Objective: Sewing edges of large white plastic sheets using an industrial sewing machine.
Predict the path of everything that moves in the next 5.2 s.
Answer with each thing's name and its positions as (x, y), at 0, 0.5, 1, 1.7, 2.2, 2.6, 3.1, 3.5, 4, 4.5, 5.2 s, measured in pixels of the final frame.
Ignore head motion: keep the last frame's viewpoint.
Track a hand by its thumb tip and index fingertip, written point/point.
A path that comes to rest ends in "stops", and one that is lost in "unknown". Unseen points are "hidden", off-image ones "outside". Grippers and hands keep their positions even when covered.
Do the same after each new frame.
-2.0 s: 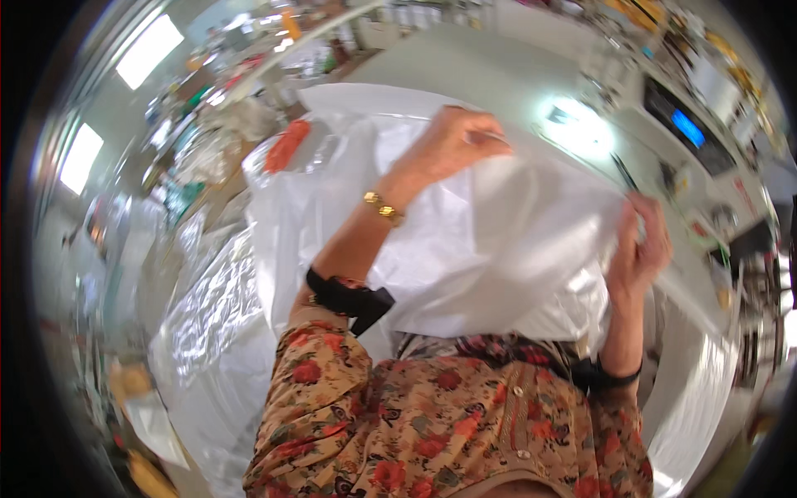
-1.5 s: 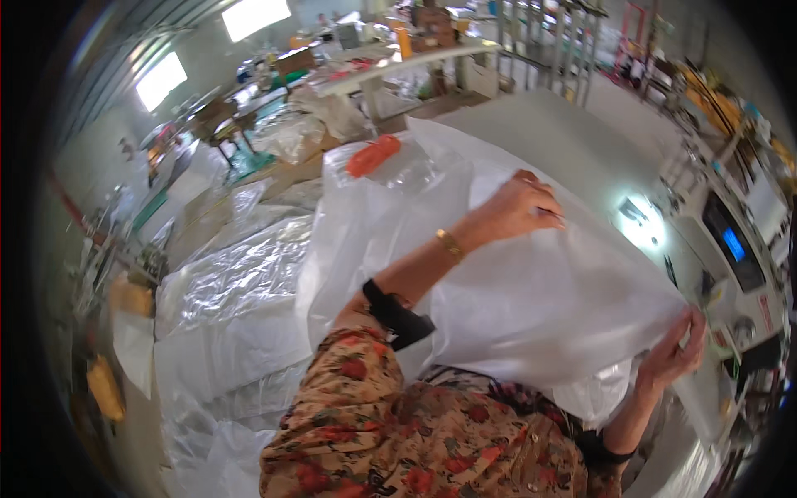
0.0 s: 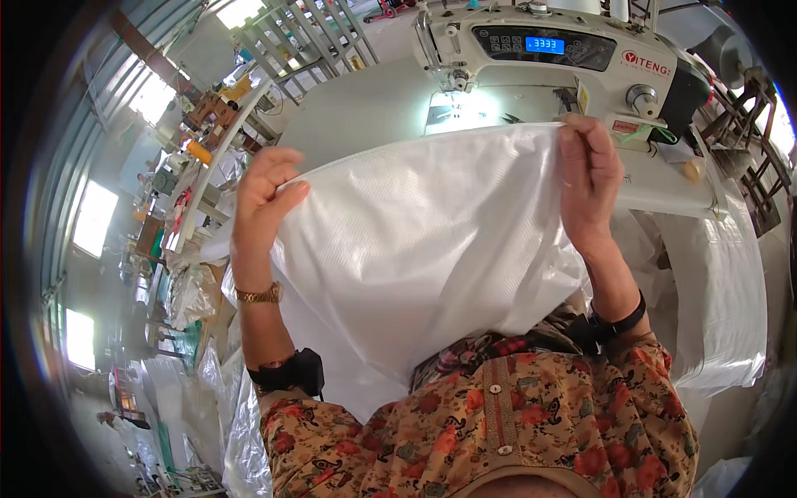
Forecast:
large white plastic sheet: (417, 243) (434, 255) (438, 248) (425, 255) (417, 253) (414, 255) (435, 229) (437, 229) (440, 275) (446, 271) (440, 290)
left hand: (302, 184)/(302, 165) (461, 139)/(428, 137) (426, 113)/(416, 116) (416, 101)/(398, 115) (375, 100)/(359, 126) (387, 94)/(370, 119) (354, 87)/(340, 99) (390, 86)/(373, 99) (449, 154)/(429, 175) (470, 160)/(451, 175) (481, 164)/(459, 183)
right hand: (568, 131)/(562, 129) (469, 149)/(470, 138) (483, 265)/(477, 251) (417, 245)/(400, 235) (433, 263)/(436, 266) (418, 262)/(427, 261) (499, 175)/(513, 147) (511, 178)/(521, 182) (502, 265)/(510, 263) (476, 181)/(486, 215) (489, 201)/(489, 169)

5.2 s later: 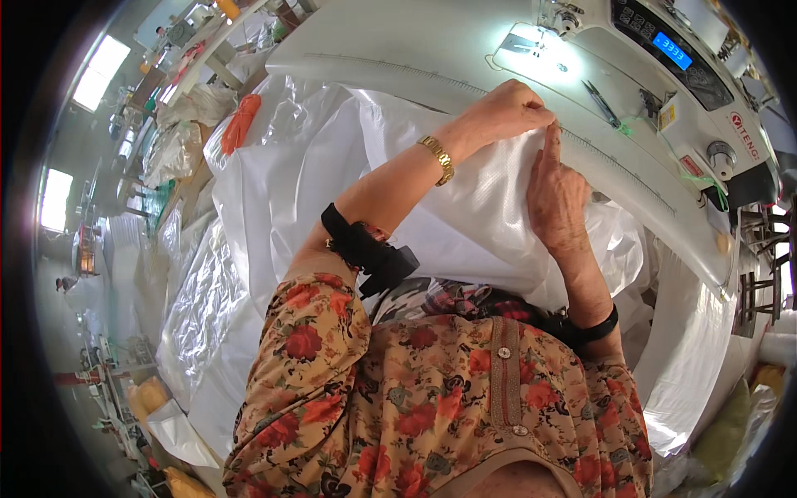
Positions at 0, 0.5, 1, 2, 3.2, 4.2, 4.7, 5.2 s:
large white plastic sheet: (448, 224) (448, 214) (448, 182) (481, 173) (472, 165) (474, 162) (467, 169) (457, 178)
left hand: (552, 116)/(518, 122) (551, 97)/(521, 106) (561, 22)/(552, 24) (527, 60)/(524, 58) (521, 82)/(524, 72) (524, 69)/(530, 63) (516, 71)/(526, 64) (515, 97)/(508, 65)
right hand: (540, 156)/(555, 125) (543, 128)/(535, 130) (554, 52)/(559, 49) (546, 83)/(541, 74) (535, 76)/(537, 76) (560, 44)/(561, 48) (556, 44)/(560, 47) (560, 55)/(557, 60)

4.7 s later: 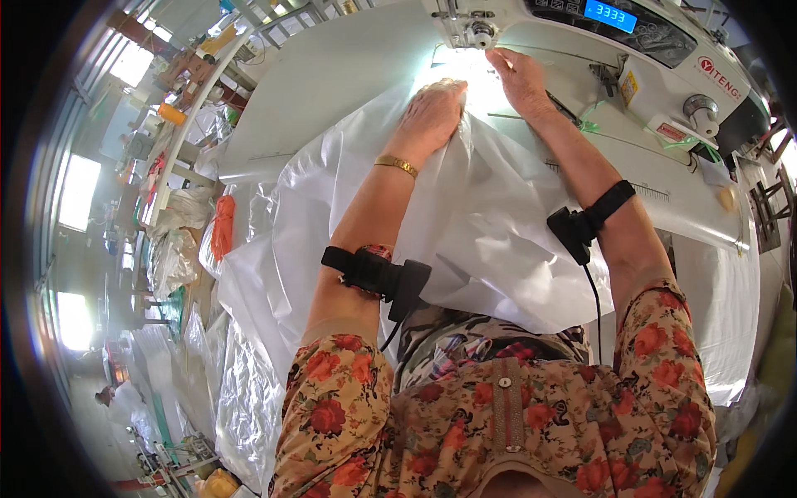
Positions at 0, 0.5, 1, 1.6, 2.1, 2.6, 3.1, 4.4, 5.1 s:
large white plastic sheet: (442, 218) (435, 233) (407, 233) (403, 232) (397, 248) (392, 231) (402, 245) (405, 268) (420, 248)
left hand: (454, 100)/(462, 87) (460, 132)/(443, 98) (385, 344)/(379, 335) (298, 409)/(288, 388) (303, 344)/(299, 331) (398, 346)/(402, 328) (447, 339)/(429, 306) (327, 271)/(323, 277) (423, 315)/(432, 308)
right hand: (484, 53)/(490, 52) (491, 66)/(491, 69) (464, 253)/(463, 251) (417, 265)/(398, 253) (450, 305)/(437, 300) (494, 217)/(483, 213) (426, 396)/(410, 382) (438, 327)/(451, 333) (424, 362)/(432, 349)

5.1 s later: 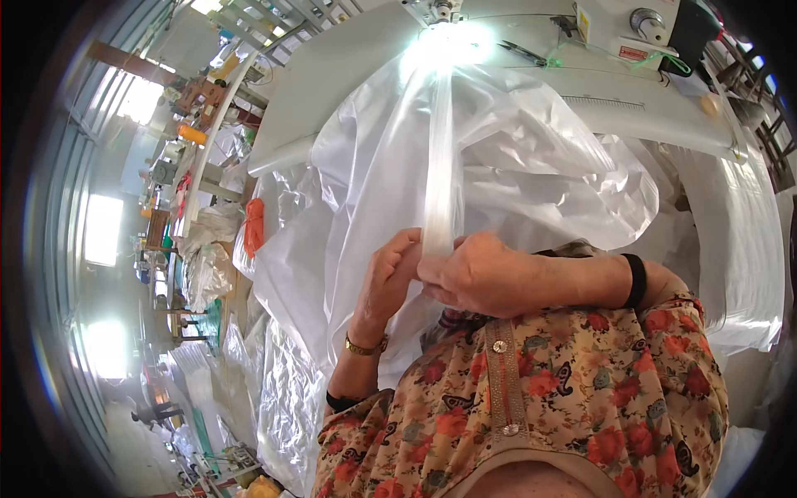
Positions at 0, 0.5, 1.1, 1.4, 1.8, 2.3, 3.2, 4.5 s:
large white plastic sheet: (417, 187) (425, 194) (425, 196) (402, 199) (401, 206) (388, 216) (392, 207) (352, 193)
left hand: (428, 249)/(437, 244) (402, 217)/(398, 239) (389, 202)/(401, 210) (429, 188)/(427, 199) (480, 225)/(484, 224) (453, 214)/(447, 224) (379, 212)/(375, 225) (431, 241)/(431, 250)
right hand: (432, 293)/(440, 280) (595, 158)/(597, 152) (592, 181)/(605, 185) (532, 230)/(554, 233) (536, 214)/(539, 229) (489, 247)/(499, 250) (543, 221)/(548, 156) (407, 176)/(406, 173)

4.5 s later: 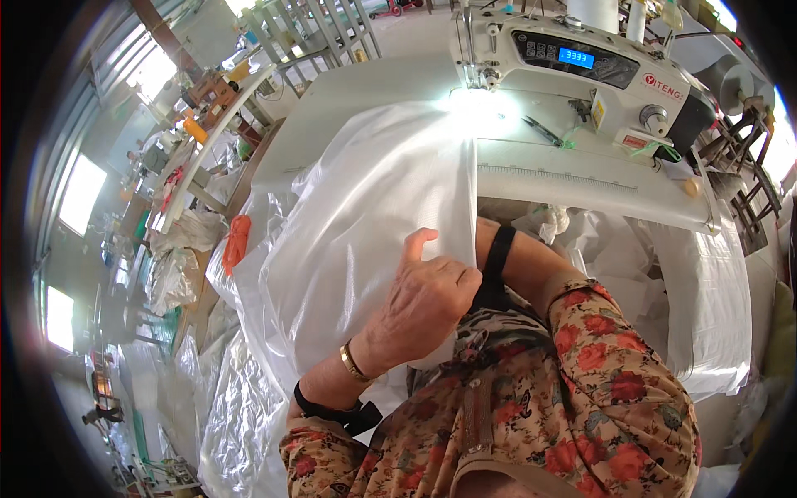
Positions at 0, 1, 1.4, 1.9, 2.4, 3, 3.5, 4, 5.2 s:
large white plastic sheet: (374, 230) (371, 251) (375, 241) (376, 226) (371, 232) (369, 240) (369, 223) (366, 215) (383, 225)
left hand: (459, 287)/(459, 295) (486, 301)/(489, 305) (487, 307)/(489, 309) (472, 260)/(475, 262) (472, 225)/(471, 224) (483, 233)/(479, 234) (484, 231)/(478, 233) (476, 186)/(469, 189) (293, 343)/(300, 336)
right hand: (419, 224)/(417, 221) (484, 125)/(480, 122) (485, 172)/(485, 171) (482, 154)/(478, 152) (485, 121)/(491, 104) (487, 136)/(490, 135) (491, 169)/(487, 167) (478, 134)/(478, 135) (476, 246)/(461, 246)

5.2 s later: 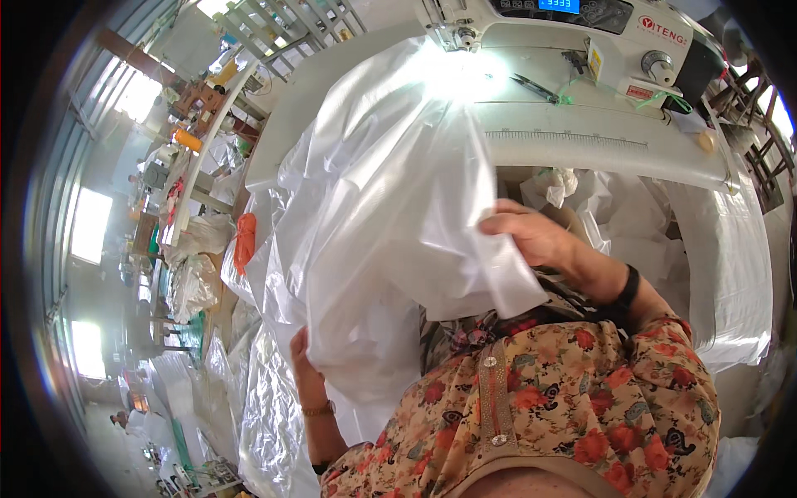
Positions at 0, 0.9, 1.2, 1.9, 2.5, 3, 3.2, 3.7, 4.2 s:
large white plastic sheet: (380, 205) (393, 220) (394, 225) (390, 234) (386, 230) (396, 249) (398, 262) (401, 264) (405, 265)
left hand: (306, 336)/(312, 327) (393, 298)/(384, 281) (391, 306)/(391, 291) (338, 269)/(347, 279) (322, 252)/(327, 260) (429, 310)/(419, 314) (441, 312)/(436, 298) (455, 317)/(456, 295) (409, 304)/(406, 295)
right hand: (477, 221)/(463, 221) (518, 270)/(527, 254) (526, 266)/(526, 262) (546, 256)/(545, 255) (438, 243)/(430, 249) (465, 352)/(471, 341) (463, 314)/(454, 294) (452, 325)/(442, 299) (466, 351)/(467, 352)

